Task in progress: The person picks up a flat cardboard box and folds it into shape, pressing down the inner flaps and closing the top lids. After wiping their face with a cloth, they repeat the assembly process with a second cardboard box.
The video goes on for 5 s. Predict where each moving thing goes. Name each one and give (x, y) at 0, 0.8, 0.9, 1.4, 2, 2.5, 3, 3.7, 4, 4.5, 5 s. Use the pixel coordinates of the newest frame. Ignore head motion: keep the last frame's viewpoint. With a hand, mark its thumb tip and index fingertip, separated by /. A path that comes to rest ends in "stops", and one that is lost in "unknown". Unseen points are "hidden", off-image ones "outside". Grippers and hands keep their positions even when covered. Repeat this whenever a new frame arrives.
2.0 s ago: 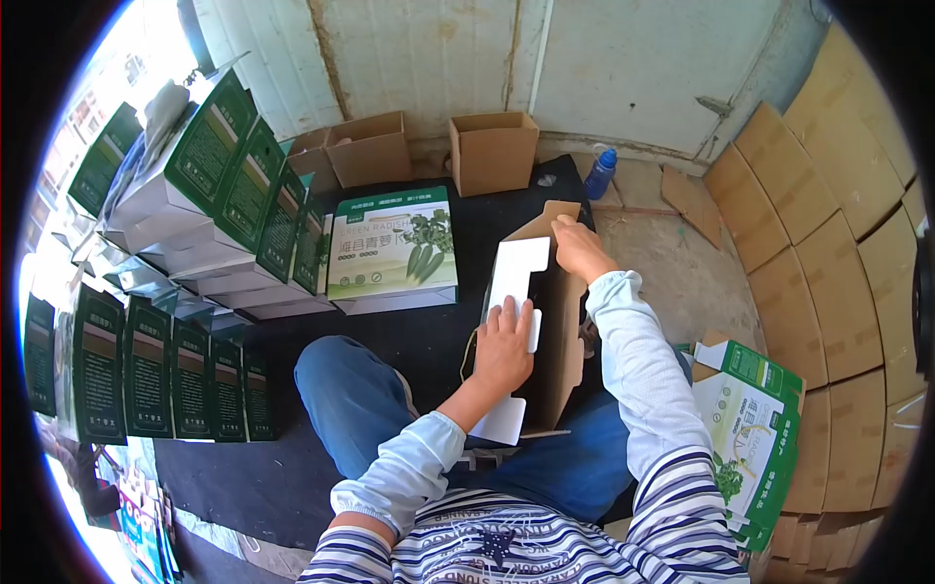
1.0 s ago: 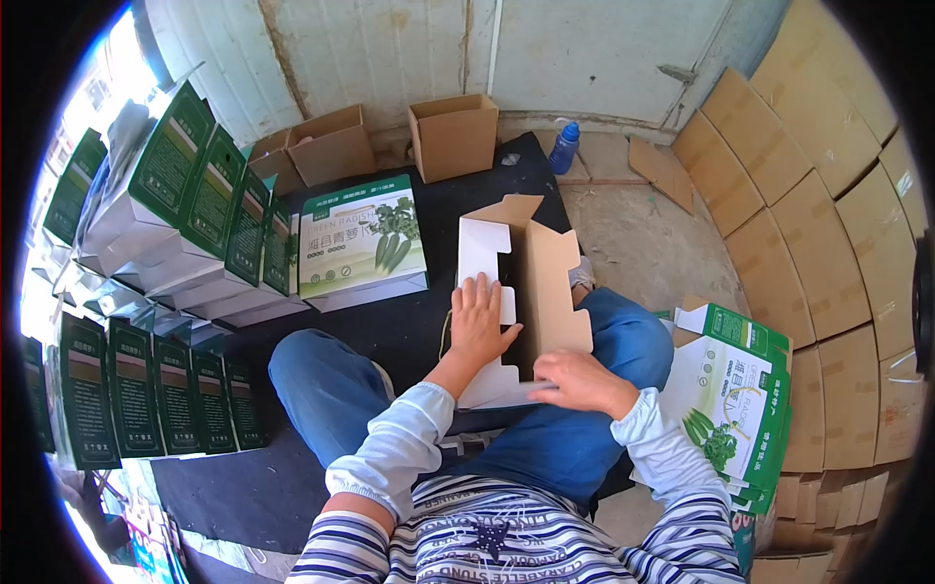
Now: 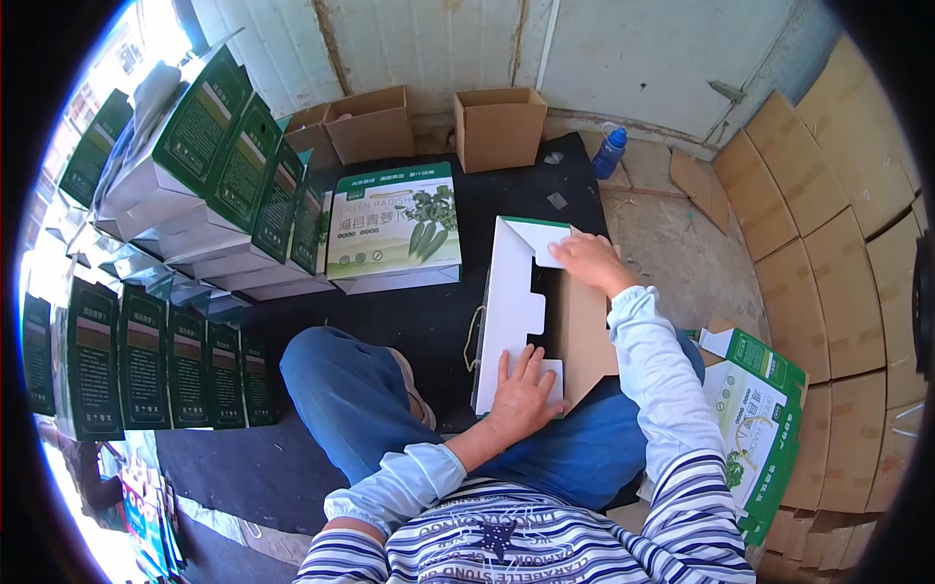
green and white radish gift box: (538, 314) (501, 304) (501, 303) (499, 302) (500, 301) (502, 313) (532, 336) (510, 350) (507, 340) (507, 349) (507, 354)
left hand: (560, 403)/(552, 373) (472, 360)/(461, 333) (470, 354)/(446, 320) (465, 345)/(436, 309) (487, 360)/(477, 332) (385, 312)/(407, 321) (431, 346)/(442, 348) (397, 316)/(425, 322) (422, 324)/(412, 318) (429, 341)/(410, 330) (425, 347)/(419, 335)
right hand: (556, 246)/(562, 242) (587, 270)/(598, 294) (588, 268)/(596, 284) (571, 292)/(564, 260) (547, 330)/(547, 293) (598, 255)/(600, 253) (634, 277)/(614, 283) (607, 293)/(595, 302) (585, 317)/(585, 304) (579, 309)/(594, 276) (567, 337)/(569, 313)

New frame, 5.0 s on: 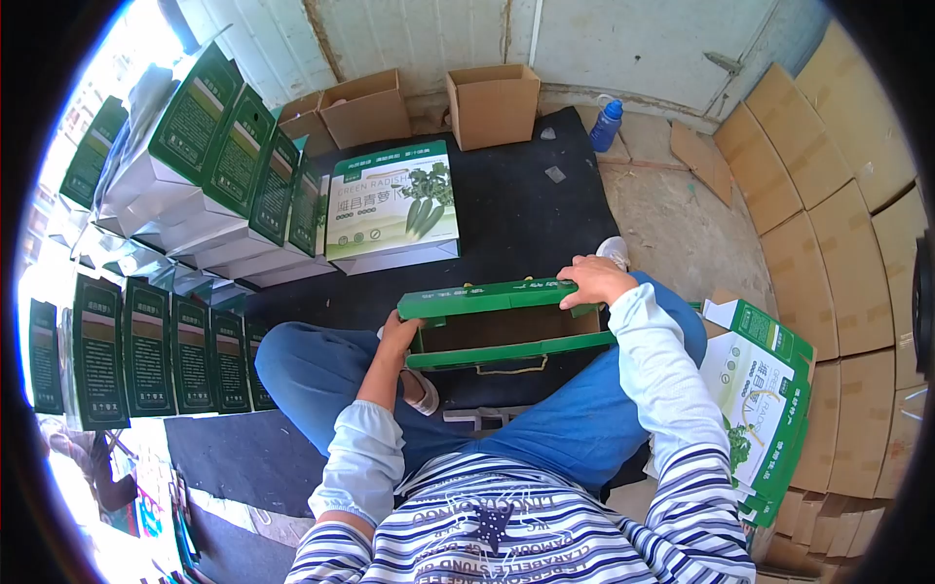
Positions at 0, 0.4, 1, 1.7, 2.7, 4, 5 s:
left hand: (422, 320)/(417, 308) (418, 330)/(409, 302) (410, 333)/(410, 298) (415, 331)/(413, 318) (433, 329)/(434, 289) (471, 375)/(472, 320) (472, 370)/(470, 316)
right hand: (564, 305)/(566, 281) (575, 318)/(555, 271) (554, 312)/(560, 269) (550, 315)/(551, 263) (551, 318)/(551, 279) (563, 324)/(582, 302) (570, 322)/(583, 309)

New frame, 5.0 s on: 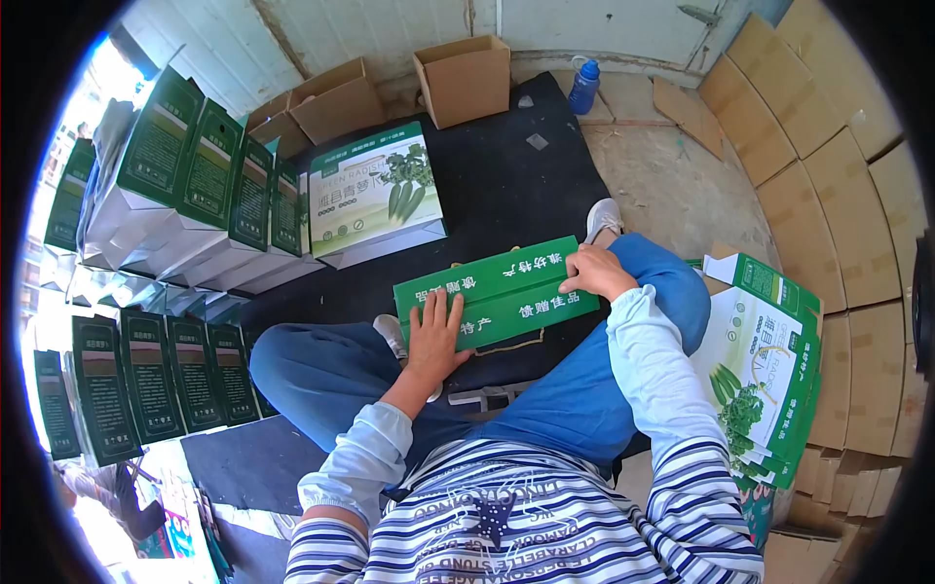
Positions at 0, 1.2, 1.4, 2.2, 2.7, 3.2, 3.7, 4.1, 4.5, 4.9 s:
green and white radish gift box: (497, 296) (494, 298) (494, 297) (445, 245) (352, 181) (331, 179) (322, 178) (330, 178) (297, 190) (230, 228)
green and white radish gift box: (374, 193) (374, 193) (374, 193) (374, 193) (374, 193) (374, 193) (374, 193) (335, 198) (308, 202) (288, 206)
stack of green gift boxes: (193, 182) (193, 182) (193, 182) (193, 182) (193, 182) (193, 182) (193, 182) (193, 182) (193, 182) (150, 233)
left hand: (467, 351)/(458, 296) (482, 348)/(476, 289) (485, 349)/(473, 290) (367, 234)/(353, 247) (284, 157)/(269, 167) (345, 232)/(323, 193) (340, 230)/(316, 193) (341, 229)/(315, 193) (298, 239)/(275, 212) (266, 231)/(242, 223)
right hand: (564, 291)/(575, 277) (561, 287)/(576, 263) (564, 285)/(585, 262) (547, 240)/(550, 228) (425, 128)/(438, 132) (416, 175)/(424, 163) (412, 153)/(403, 170) (437, 163)/(431, 174) (389, 168)/(386, 182) (274, 206)/(284, 224)

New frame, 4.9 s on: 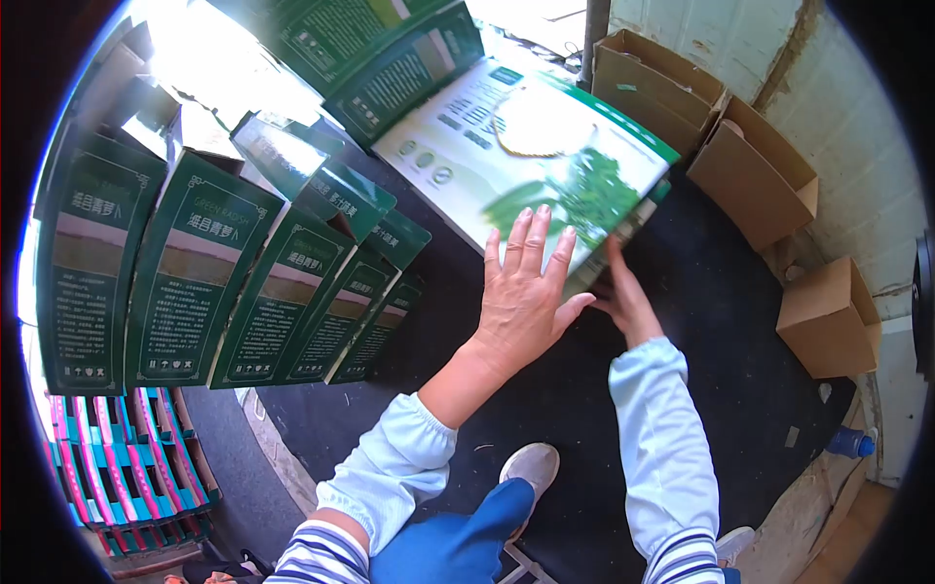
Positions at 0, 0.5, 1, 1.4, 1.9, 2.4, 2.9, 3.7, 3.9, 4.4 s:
green and white radish gift box: (523, 164) (460, 128) stops
green and white radish gift box: outside outside outside outside outside outside hidden (686, 552) (682, 570) (680, 562)
green and white radish gift box: (621, 241) (523, 204) stops
stack of green gift boxes: (373, 51) (297, 4) stops
left hand: (589, 297)/(571, 232) (555, 292)/(546, 242) (605, 525)/(614, 473) outside outside outside outside outside/(740, 571) outside/(723, 573) (683, 564)/(726, 530)
right hand: (617, 236)/(588, 247) (548, 285)/(517, 285) (594, 580)/(589, 565) outside outside outside unknown

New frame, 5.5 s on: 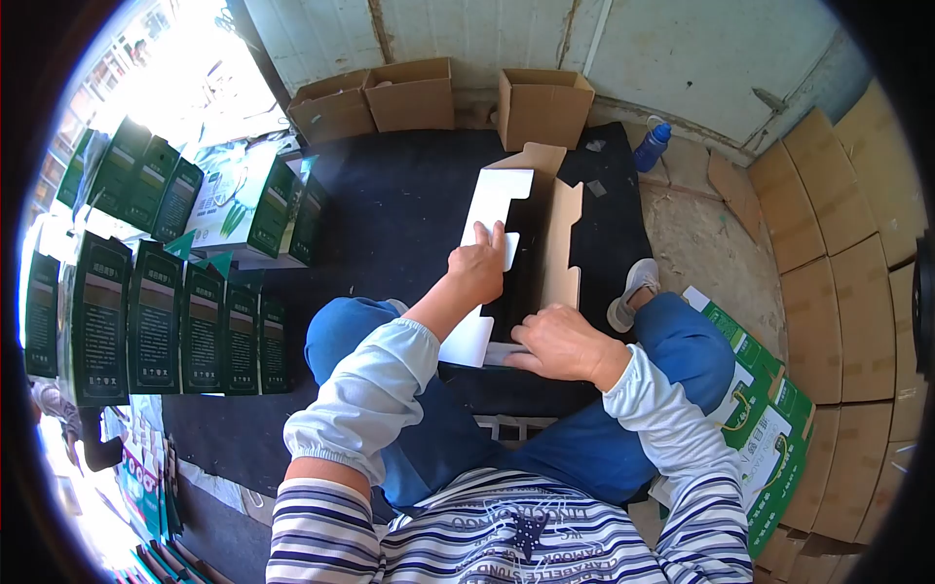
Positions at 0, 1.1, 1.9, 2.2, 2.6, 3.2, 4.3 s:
green and white radish gift box: (520, 260) (532, 262) (523, 272) (514, 272) (499, 246) (494, 230) (495, 236)
left hand: (485, 277)/(491, 222) (506, 340)/(492, 292) (535, 384)/(521, 351) (521, 364)/(515, 341) (475, 280)/(447, 262) (469, 267)/(423, 221) (392, 217)/(388, 233)
right hand: (510, 361)/(530, 345) (514, 312)/(528, 284) (558, 210)/(553, 200) (586, 214)/(587, 215) (589, 224)/(599, 249) (546, 250)/(535, 204) (592, 193)/(590, 198)

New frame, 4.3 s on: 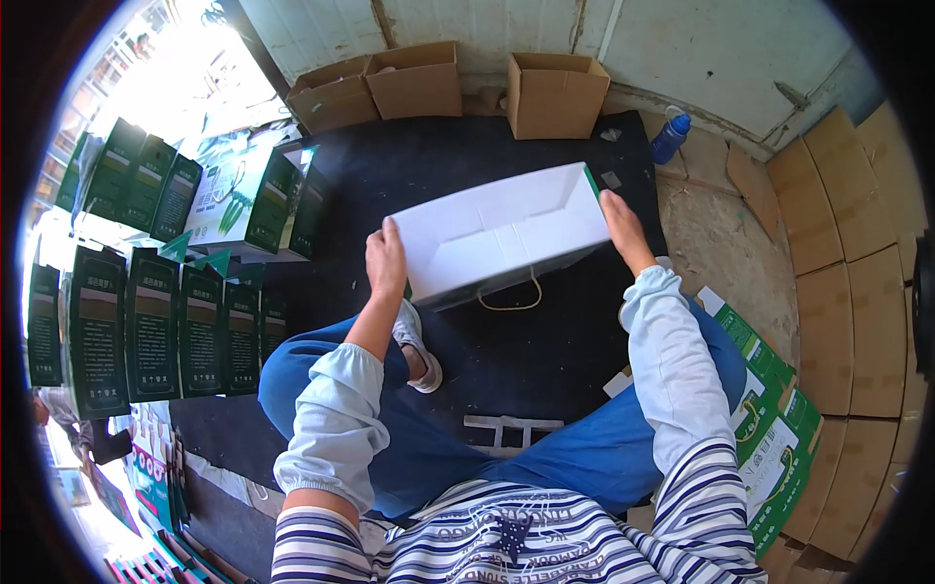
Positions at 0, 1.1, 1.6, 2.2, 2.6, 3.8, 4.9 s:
green and white radish gift box: (500, 237) (529, 252) (523, 289) (524, 293) (521, 292) (512, 299) (523, 300)
left hand: (388, 216)/(386, 232) (409, 251)/(424, 265) (430, 289)/(413, 286) (434, 282)/(427, 293) (442, 283)/(426, 293) (417, 287)/(425, 283) (439, 286)/(413, 262)
right hand: (606, 192)/(604, 195) (636, 252)/(618, 260) (612, 276)/(609, 271) (605, 283)/(617, 284) (615, 263)/(628, 267) (593, 291)/(584, 254) (602, 305)/(611, 251)

